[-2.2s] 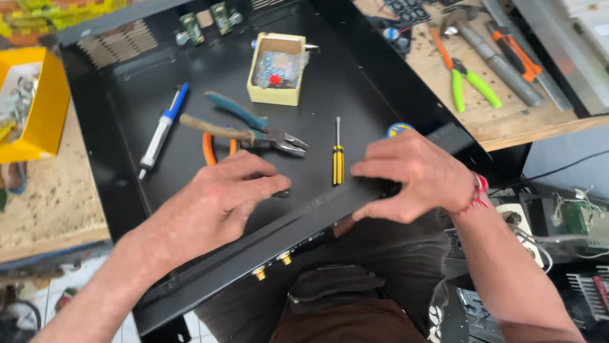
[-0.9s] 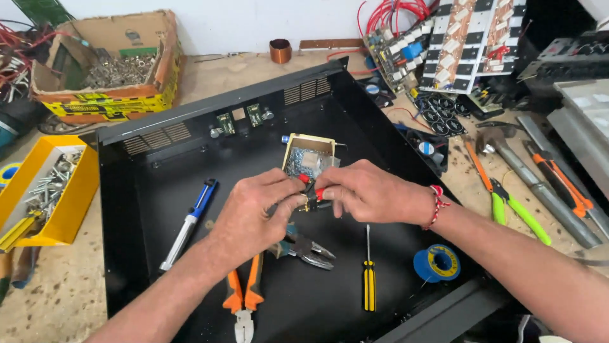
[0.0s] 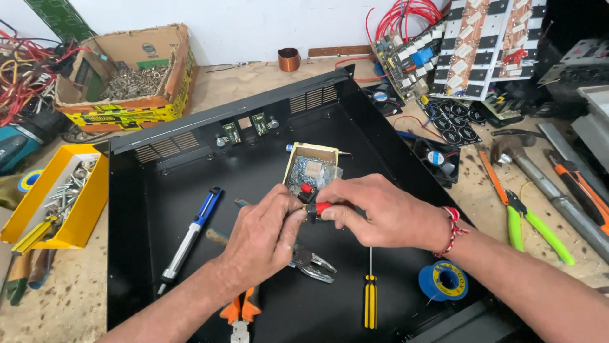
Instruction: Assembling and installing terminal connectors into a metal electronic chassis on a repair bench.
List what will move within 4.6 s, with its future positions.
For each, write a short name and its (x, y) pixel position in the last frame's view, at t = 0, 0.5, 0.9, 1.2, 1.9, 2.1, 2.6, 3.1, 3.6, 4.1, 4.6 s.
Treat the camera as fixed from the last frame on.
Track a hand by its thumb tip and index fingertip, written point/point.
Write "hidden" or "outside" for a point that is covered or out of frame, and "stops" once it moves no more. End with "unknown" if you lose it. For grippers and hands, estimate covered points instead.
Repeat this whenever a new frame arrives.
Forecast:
red and black binding post connector: (318, 210) (319, 210) (321, 211) (322, 209) (326, 207) (326, 212) (326, 215) (327, 208) stops
small brass nut: hidden hidden hidden (309, 213) (313, 211) (312, 215) (312, 248) hidden hidden hidden hidden
left hand: (303, 212)/(295, 216) (298, 208)/(293, 217) (305, 210)/(305, 218) (309, 219)/(305, 219) (309, 217)/(305, 219) (312, 221)/(306, 218) (308, 225)/(309, 221) (313, 225)/(312, 220) (309, 220)/(310, 221) (313, 224)/(312, 226) (309, 220)/(311, 234)
right hand: (327, 213)/(323, 210) (329, 208)/(324, 208) (329, 206)/(317, 207) (334, 203)/(320, 203) (339, 202)/(322, 200) (338, 205)/(323, 204) (338, 210)/(323, 208) (332, 216)/(317, 203) stops

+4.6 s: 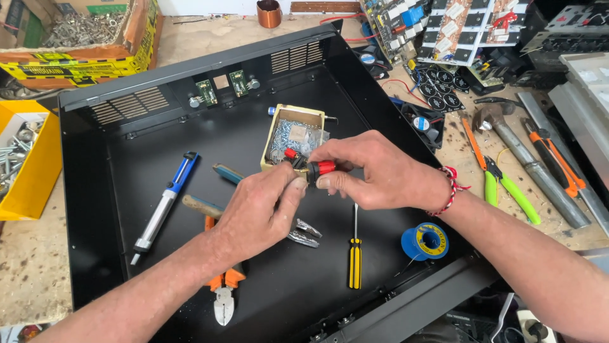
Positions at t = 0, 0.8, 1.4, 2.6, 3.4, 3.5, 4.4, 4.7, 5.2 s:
red and black binding post connector: (320, 171) (320, 172) (320, 171) (320, 171) (320, 170) (321, 169) (334, 175) (329, 173) (325, 172)
small brass nut: (305, 184) (305, 185) (305, 186) (304, 186) hidden hidden (333, 229) stops
left hand: (296, 182)/(298, 197) (295, 184)/(300, 201) (303, 192)/(302, 193) (303, 192)/(300, 188) (295, 182)/(299, 202) (294, 181)/(297, 192) (311, 199)/(308, 199) (316, 203)/(315, 177) (313, 195)/(310, 176)
right hand: (321, 177)/(307, 167) (319, 179)/(308, 171) (321, 179)/(308, 171) (320, 177)/(309, 171) (321, 178)/(310, 170) (322, 177)/(310, 169) (336, 176)/(331, 183) (334, 176)/(322, 182) (329, 175)/(315, 178)

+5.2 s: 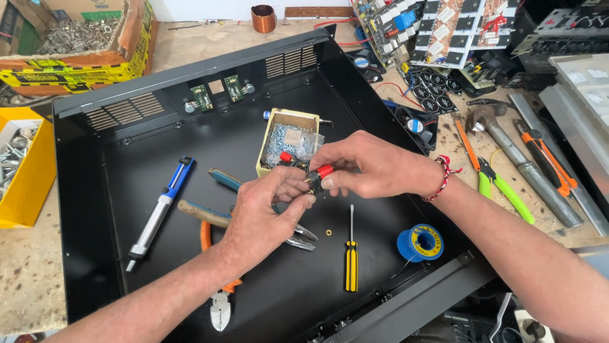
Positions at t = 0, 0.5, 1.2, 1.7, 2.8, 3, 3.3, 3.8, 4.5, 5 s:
red and black binding post connector: (320, 176) (318, 171) (319, 157) (320, 155) (318, 153) (324, 146) (339, 143) (420, 293) outside outside
black plastic connector backing plate: hidden hidden (307, 160) (306, 157) (284, 162) (282, 161) (295, 173) (321, 221) (344, 300) hidden
left hand: (308, 199)/(305, 180) (304, 190)/(300, 179) (284, 170)/(295, 154) (310, 176)/(308, 144) (283, 162)/(281, 145) (282, 163)/(282, 146) (294, 177)/(300, 162) (317, 224)/(328, 214) (339, 301)/(352, 293) (334, 301)/(353, 304)
right hand: (323, 179)/(310, 182) (318, 181)/(308, 178) (316, 171)/(302, 163) (312, 172)/(298, 161) (310, 169)/(300, 158) (318, 161)/(306, 149) (331, 159)/(318, 144) (412, 307)/(401, 275) outside outside

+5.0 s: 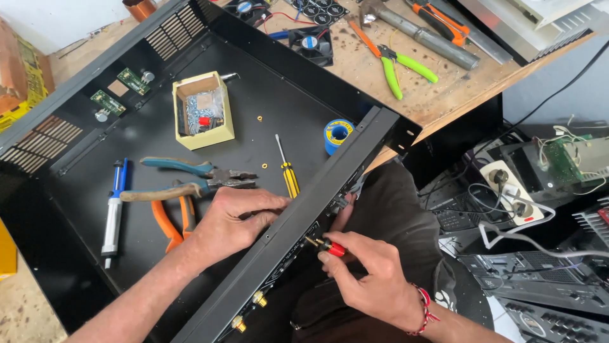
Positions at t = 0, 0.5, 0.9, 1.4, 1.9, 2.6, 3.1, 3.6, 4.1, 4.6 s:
red and black binding post connector: (330, 247) (330, 248) (331, 250) (324, 246) (315, 244) (309, 246) (309, 244) (311, 244) (309, 240) (312, 244)
left hand: (279, 211)/(292, 205) (278, 211)/(294, 204) (277, 211)/(290, 202) (274, 214)/(296, 207) (284, 220)/(301, 219) (293, 225)/(298, 229) (296, 224)/(297, 231) (299, 226)/(299, 234) (293, 226)/(297, 236) (291, 226)/(301, 238)
right hand: (324, 254)/(326, 239) (321, 254)/(325, 240) (324, 260)/(325, 250) (318, 249)/(322, 237) (307, 246)/(311, 235) (309, 243)/(309, 235) (306, 243)/(309, 235) (311, 244)/(314, 237) (308, 240)/(307, 231) (312, 244)/(309, 235)

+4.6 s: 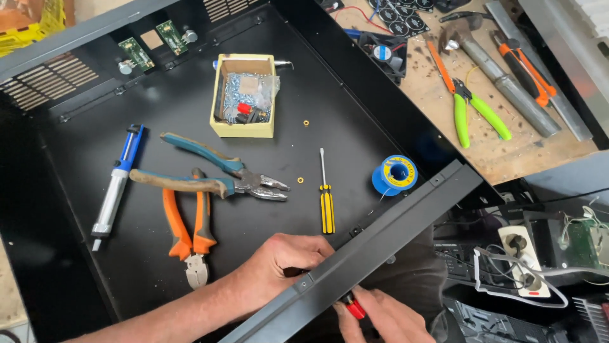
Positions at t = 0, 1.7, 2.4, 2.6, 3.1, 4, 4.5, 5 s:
red and black binding post connector: (353, 306) hidden outside stops
small pale yellow parts box: (244, 95) (244, 95) (272, 95) (379, 49) (436, 91) stops
blue precision screwdriver: (281, 63) (281, 63) (281, 63) (281, 63) (281, 63) outside (378, 58) (378, 61)
blue-handled combination pliers: (224, 177) (224, 177) (224, 177) (224, 177) (224, 177) (224, 177) (224, 177) (188, 196)
left hand: (331, 277)/(335, 287) (337, 341)/outside outside/(340, 342) outside/(341, 342) outside outside outside (334, 342)/(342, 335)
right hand: (341, 293)/(342, 284) (423, 320)/(412, 308) (310, 82)/(309, 77) (406, 38)/(419, 39) (456, 85)/(464, 87) (315, 11)/(325, 15) (384, 58)/(395, 46) (193, 227)/(187, 167)

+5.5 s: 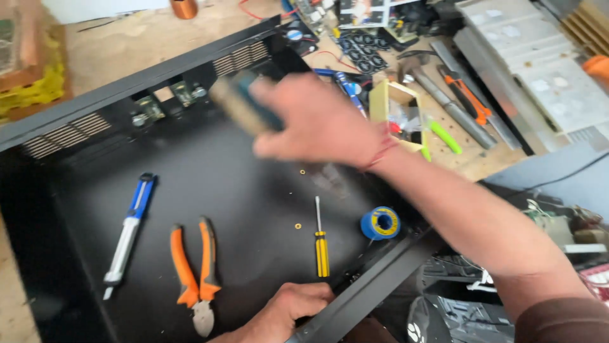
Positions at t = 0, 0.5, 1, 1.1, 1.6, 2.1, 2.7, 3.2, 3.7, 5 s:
blue-handled combination pliers: (271, 127) (441, 113) (431, 127) (431, 127) (431, 127) (431, 127) (431, 127) (431, 127) (431, 127) hidden
orange-handled cutting pliers: (198, 292) (198, 292) (198, 292) (198, 292) (265, 109) (452, 92) (452, 102) hidden hidden hidden
left hand: (341, 336)/(342, 334) (347, 340)/(346, 331) (338, 333)/(341, 329) (333, 334)/(342, 330) (346, 339)/(338, 342) (344, 340)/(339, 333) outside/(348, 339) (347, 341)/(344, 337) (346, 335)/(343, 336) (336, 330)/(333, 340)
right hand: (266, 144)/(267, 99) (429, 106)/(446, 95) (236, 218)/(191, 213) (225, 264)/(147, 285) (289, 132)/(282, 100) (437, 94)/(469, 101) (144, 231)/(112, 238) unknown

